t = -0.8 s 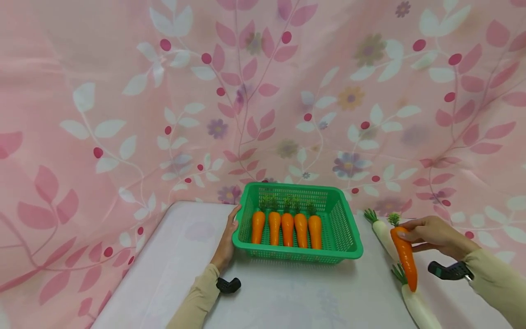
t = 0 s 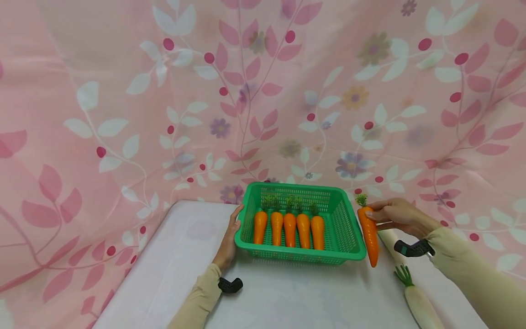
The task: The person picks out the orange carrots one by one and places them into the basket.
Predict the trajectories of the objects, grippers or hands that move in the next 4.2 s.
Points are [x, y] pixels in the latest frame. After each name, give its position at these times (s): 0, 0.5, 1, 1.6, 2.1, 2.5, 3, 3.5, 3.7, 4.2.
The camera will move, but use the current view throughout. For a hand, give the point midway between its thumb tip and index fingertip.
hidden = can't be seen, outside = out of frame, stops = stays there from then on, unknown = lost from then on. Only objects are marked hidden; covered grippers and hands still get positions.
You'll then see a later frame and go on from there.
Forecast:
orange carrot with green top: [369, 232] [357, 222] [339, 218] [328, 221] [327, 227] [327, 227] [328, 231] [328, 232] [328, 231] hidden
right hand: [364, 212] [353, 201] [337, 199] [325, 203] [322, 212] [324, 216] [323, 220] stops

